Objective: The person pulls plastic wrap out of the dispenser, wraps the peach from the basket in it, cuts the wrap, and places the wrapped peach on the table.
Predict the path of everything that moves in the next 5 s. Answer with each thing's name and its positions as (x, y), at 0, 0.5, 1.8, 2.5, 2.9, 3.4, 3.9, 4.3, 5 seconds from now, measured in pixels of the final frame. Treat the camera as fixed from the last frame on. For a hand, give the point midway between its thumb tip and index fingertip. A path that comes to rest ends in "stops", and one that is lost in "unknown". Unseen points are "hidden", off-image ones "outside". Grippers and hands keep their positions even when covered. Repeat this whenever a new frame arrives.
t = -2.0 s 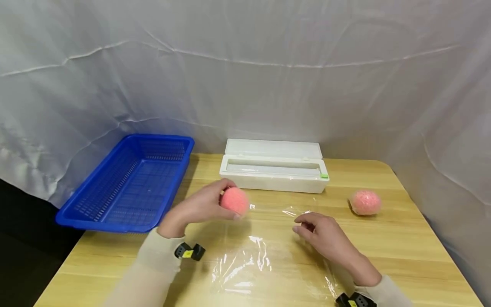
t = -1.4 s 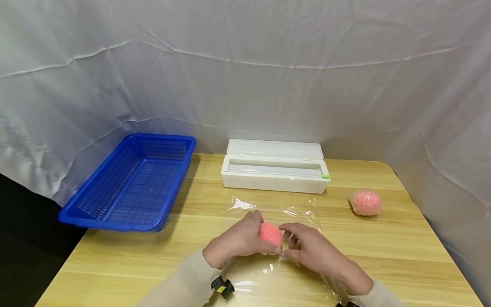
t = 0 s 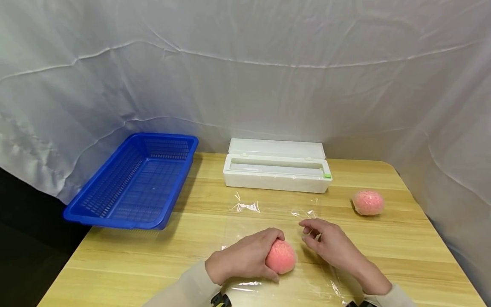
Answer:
pink and cream peach: (280, 257) (280, 260) (280, 260) (282, 261) (282, 251) (281, 239) (280, 235) (278, 235) (279, 230)
clear plastic wrap sheet: (278, 240) (278, 240) (278, 239) (278, 232) (279, 229) (280, 229) (280, 226) (280, 225) (277, 219)
left hand: (283, 261) (283, 262) (247, 280) (285, 263) (286, 247) (285, 231) (283, 227) (281, 226) (269, 207)
right hand: (304, 230) (305, 233) (316, 286) (317, 276) (316, 260) (317, 236) (333, 212) (279, 235) (281, 229)

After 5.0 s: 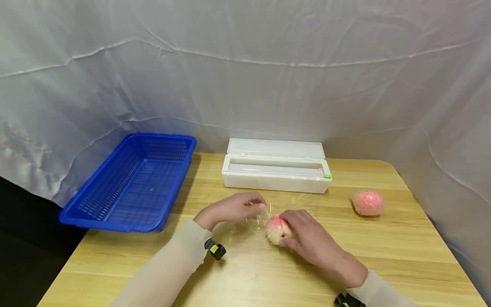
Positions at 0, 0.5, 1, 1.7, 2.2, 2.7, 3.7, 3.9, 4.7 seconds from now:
pink and cream peach: (278, 231) (284, 228) (284, 224) (278, 214) (277, 210) (281, 207) (278, 198) stops
clear plastic wrap sheet: (276, 222) (283, 222) (281, 216) (277, 209) (274, 210) (280, 205) (278, 196) stops
left hand: (268, 208) (284, 232) (283, 225) (283, 213) (280, 204) (280, 212) (279, 196) (279, 196) (275, 194)
right hand: (280, 230) (279, 225) (281, 216) (281, 217) (279, 211) (278, 206) (281, 197) stops

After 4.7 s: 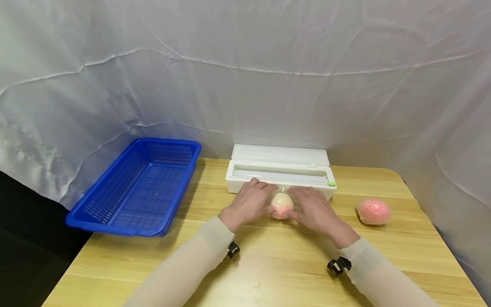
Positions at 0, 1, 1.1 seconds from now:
left hand: (279, 200) (299, 183) (302, 181)
right hand: (287, 202) (324, 183) (327, 183)

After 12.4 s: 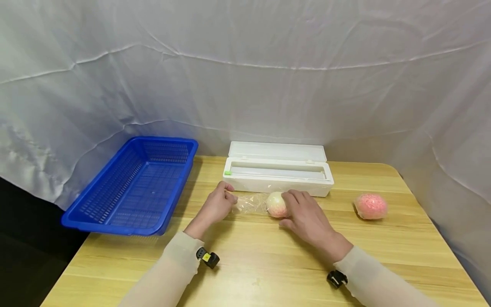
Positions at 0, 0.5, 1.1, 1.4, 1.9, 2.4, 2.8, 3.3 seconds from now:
pink and cream peach: (278, 205) (277, 202) (276, 214) (278, 223) (278, 220) (278, 213) stops
clear plastic wrap sheet: (272, 205) (272, 202) (272, 213) (277, 223) (278, 220) (274, 213) (270, 212) (267, 213)
left hand: (236, 193) (233, 193) (254, 200) (276, 224) (278, 217) (274, 200) (237, 198) (230, 204)
right hand: (283, 209) (281, 204) (279, 214) (279, 222) (280, 211) stops

